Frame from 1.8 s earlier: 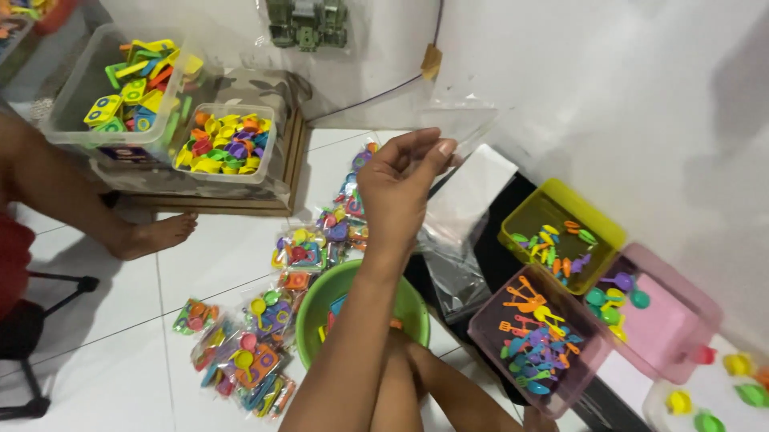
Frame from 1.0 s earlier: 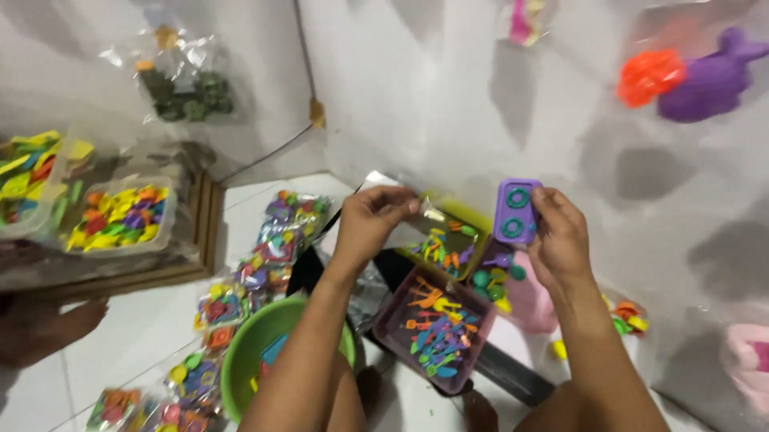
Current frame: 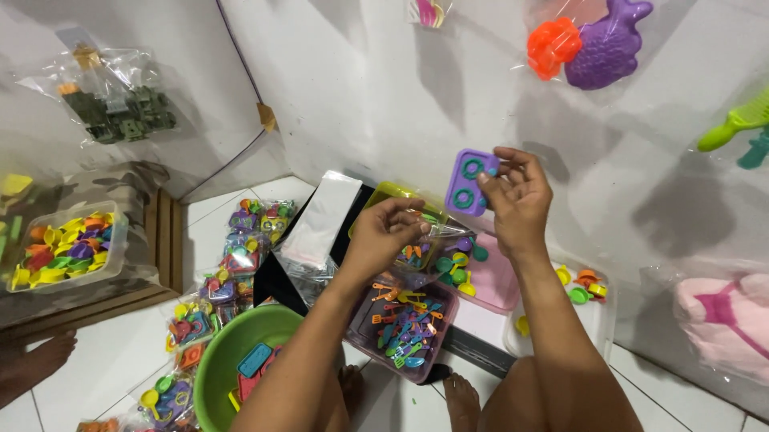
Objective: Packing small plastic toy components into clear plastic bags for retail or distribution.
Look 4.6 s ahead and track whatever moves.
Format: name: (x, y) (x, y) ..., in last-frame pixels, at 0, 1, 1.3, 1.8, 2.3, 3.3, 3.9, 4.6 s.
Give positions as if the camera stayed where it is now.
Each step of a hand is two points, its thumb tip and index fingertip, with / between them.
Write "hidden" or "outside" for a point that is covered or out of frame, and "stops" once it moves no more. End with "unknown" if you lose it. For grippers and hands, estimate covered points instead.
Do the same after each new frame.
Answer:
clear plastic bag: (435, 240) (417, 256) (413, 253) (404, 260) (410, 253) stops
purple toy stove: (470, 184) (450, 202) (455, 195) (448, 209) (447, 216) (450, 221) (446, 219) (452, 215)
left hand: (424, 229)/(419, 204) (420, 228)/(425, 227) (418, 223)/(422, 228) (415, 218)/(420, 225) (418, 221)/(423, 223) (417, 213)/(416, 214) stops
right hand: (481, 174)/(502, 150) (461, 192)/(463, 179) (452, 203)/(463, 173) (448, 209)/(457, 180) (461, 196)/(457, 176) (457, 199)/(454, 180) (433, 223)/(441, 181) (459, 196)/(455, 178)

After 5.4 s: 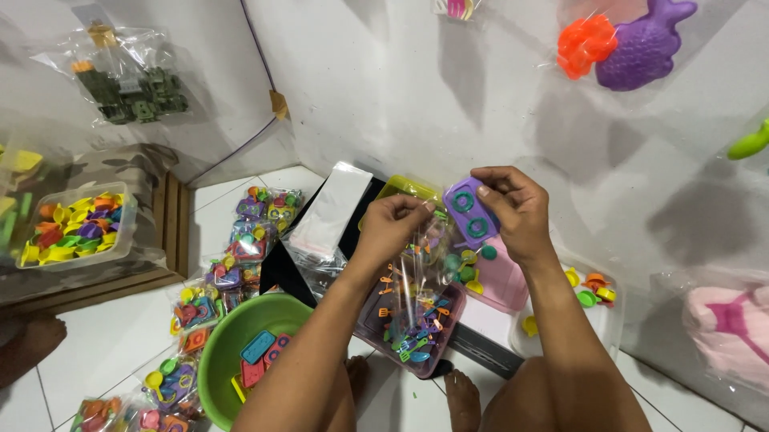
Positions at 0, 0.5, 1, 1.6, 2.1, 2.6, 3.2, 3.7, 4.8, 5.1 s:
clear plastic bag: (425, 258) (430, 243) (430, 244) (431, 239) (433, 236) (433, 238) (432, 233) (437, 225) (449, 205) (455, 206)
purple toy stove: (471, 212) (468, 215) (460, 221) (446, 211) (439, 227) (440, 230) (435, 231) (442, 234) (444, 232) (448, 237)
left hand: (432, 209)/(430, 210) (431, 207)/(434, 211) (441, 216)/(434, 209) (429, 195)/(423, 180) (424, 192)/(426, 188) (427, 192)/(429, 189) (424, 189)/(428, 185) (438, 210)/(418, 169) (436, 193)/(434, 186) (436, 192)/(436, 187)
right hand: (478, 191)/(475, 175) (474, 195)/(470, 178) (469, 197)/(464, 181) (456, 201)/(462, 201) (454, 203)/(460, 201) (454, 201)/(451, 197) (457, 195)/(454, 196) (458, 201)/(467, 183) (533, 240)/(537, 223) (558, 306)/(554, 297)

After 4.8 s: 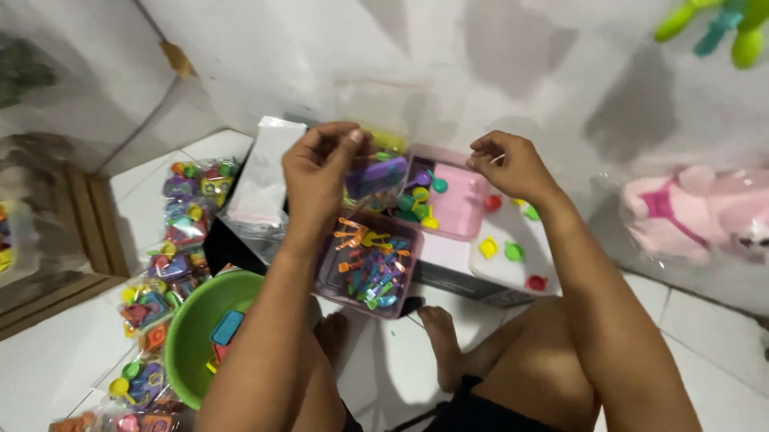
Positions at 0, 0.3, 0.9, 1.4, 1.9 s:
clear plastic bag: (375, 146) (381, 147) (392, 159) (424, 185) (436, 176)
purple toy stove: (376, 178) (380, 182) (389, 184) (415, 188) (423, 186)
yellow toy pot: (488, 248) (488, 248) (496, 202) (494, 134) (484, 161)
left hand: (357, 136)/(354, 128) (356, 135)/(356, 129) (383, 150)/(377, 142) (413, 178)/(414, 169) (420, 174)/(421, 168)
right hand: (474, 168)/(475, 150) (508, 227)/(504, 220) (510, 202)/(507, 198) (499, 149)/(499, 143) (485, 161)/(480, 160)

